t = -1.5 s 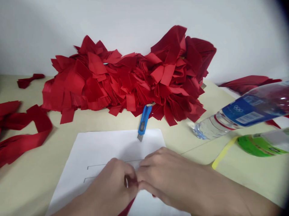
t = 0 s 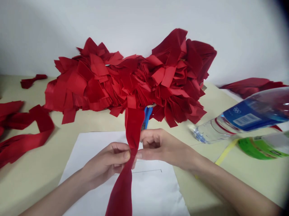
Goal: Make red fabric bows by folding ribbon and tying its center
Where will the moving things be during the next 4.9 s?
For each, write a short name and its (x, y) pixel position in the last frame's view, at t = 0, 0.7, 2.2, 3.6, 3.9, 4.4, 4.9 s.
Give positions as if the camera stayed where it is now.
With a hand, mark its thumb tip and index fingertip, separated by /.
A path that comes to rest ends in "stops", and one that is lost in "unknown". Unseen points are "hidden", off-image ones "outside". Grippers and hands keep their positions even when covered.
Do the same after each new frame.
red ribbon bow: (131, 157) (134, 147) (124, 148) (130, 144) (132, 149) (132, 144) (131, 148)
blue utility knife: (147, 118) (147, 118) (142, 135) (161, 126) stops
left hand: (133, 151)/(131, 163) (132, 143)/(134, 147) (126, 137)/(123, 146) (131, 139)/(136, 141) (132, 140)/(135, 137) (131, 140)/(133, 138) (133, 144)/(132, 141)
right hand: (134, 157)/(134, 153) (135, 144)/(134, 147) (146, 133)/(140, 135) (136, 138)/(134, 145) (135, 138)/(134, 146) (135, 138)/(134, 144) (133, 139)/(132, 143)

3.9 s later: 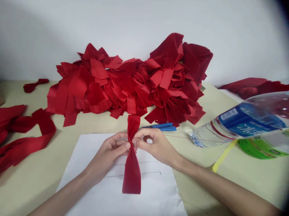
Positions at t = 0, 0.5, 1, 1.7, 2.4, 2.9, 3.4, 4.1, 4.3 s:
red ribbon bow: (132, 150) (131, 146) (131, 149) (129, 146) (125, 141) (128, 149) (129, 149) (131, 146) (134, 146)
left hand: (131, 141)/(135, 138) (130, 141)/(132, 139) (132, 146)/(132, 142) (131, 143)/(130, 143) (126, 138)/(127, 136) (128, 142)/(131, 138) (129, 143)/(132, 139) (131, 145)/(131, 147) (132, 148)/(131, 145)
right hand: (135, 139)/(134, 147) (134, 139)/(133, 145) (133, 141)/(132, 145) (138, 141)/(136, 145) (137, 139)/(138, 144) (139, 136)/(140, 141) (137, 140)/(138, 145) (139, 144)/(139, 147) (140, 144)/(140, 145)

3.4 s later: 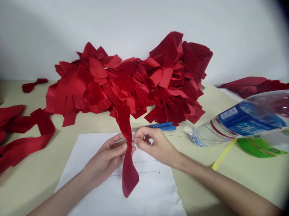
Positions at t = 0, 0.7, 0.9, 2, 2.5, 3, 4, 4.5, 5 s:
red ribbon bow: (129, 149) (131, 146) (134, 146) (130, 148) (131, 149) (131, 148) (134, 146) (139, 140) (135, 138)
left hand: (129, 143)/(132, 138) (131, 145)/(130, 146) (132, 147)/(131, 145) (131, 143)/(134, 138) (132, 144)/(137, 137) (129, 142)/(133, 135) (135, 150)/(136, 154) (129, 152)/(134, 152) (125, 145)/(126, 152)
right hand: (137, 139)/(138, 144) (139, 144)/(138, 147) (140, 143)/(140, 145) (134, 139)/(135, 144) (132, 139)/(141, 143) (133, 141)/(133, 138) (137, 137)/(140, 137) (141, 137)/(142, 131) (144, 133)/(147, 128)

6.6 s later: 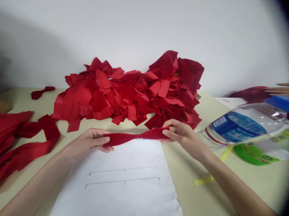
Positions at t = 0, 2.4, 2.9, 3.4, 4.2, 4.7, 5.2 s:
red ribbon strip: hidden (140, 171) (151, 164) (162, 144) (144, 191) (134, 161) (138, 150)
left hand: (111, 138)/(114, 137) (135, 168)/(138, 173) (87, 163)/(83, 161) (125, 160)/(125, 167) (137, 202)/(134, 210) (104, 155)/(106, 164) (111, 151)/(100, 158)
right hand: (161, 129)/(163, 129) (136, 179)/(135, 169) (209, 167)/(221, 177) (192, 164)/(194, 152) outside/(133, 164) (163, 168)/(164, 165) (171, 142)/(169, 141)

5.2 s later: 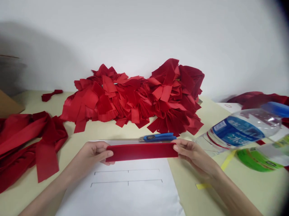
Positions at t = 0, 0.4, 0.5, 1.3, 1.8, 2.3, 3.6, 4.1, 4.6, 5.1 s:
red ribbon strip: (142, 151) (142, 151) (143, 151) (140, 171) (134, 172) (133, 169) (136, 171) (135, 170) (134, 169) (130, 169)
left hand: (117, 151)/(106, 158) (117, 149)/(104, 157) (117, 150)/(106, 158) (128, 168)/(119, 177) (102, 148)/(95, 163) (77, 150)/(75, 174) (129, 162)/(135, 163) (131, 161)/(135, 167) (130, 160)/(135, 167) (130, 158)/(133, 167)
right hand: (173, 145)/(171, 144) (173, 145)/(172, 144) (173, 145)/(176, 148) (146, 179)/(146, 168) (170, 153)/(170, 150) (187, 157)/(186, 161) (139, 162)/(138, 164) (138, 162)/(138, 163) (140, 171)/(138, 170) (138, 176)/(138, 182)

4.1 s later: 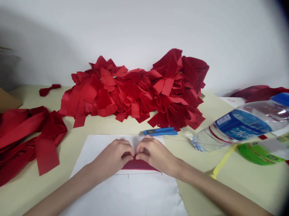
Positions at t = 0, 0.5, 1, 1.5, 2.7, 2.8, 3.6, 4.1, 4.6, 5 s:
red ribbon strip: (135, 164) (134, 163) (130, 163) (132, 162) (125, 157) stops
left hand: (131, 155)/(135, 161) (130, 154)/(136, 161) (130, 152)/(133, 160) (128, 151)/(130, 156) (125, 151)/(123, 152) (125, 152)/(124, 153) (126, 152)/(124, 153) (126, 152)/(124, 154) (126, 151)/(125, 154) (125, 147)/(124, 150)
right hand: (138, 156)/(138, 156) (140, 164)/(138, 164) (138, 170)/(138, 175) (139, 172)/(139, 174) (134, 193)/(132, 189) (134, 193)/(132, 189) (153, 155)/(152, 158) (150, 154)/(147, 156) (132, 163)/(133, 167) (131, 167)/(132, 170)

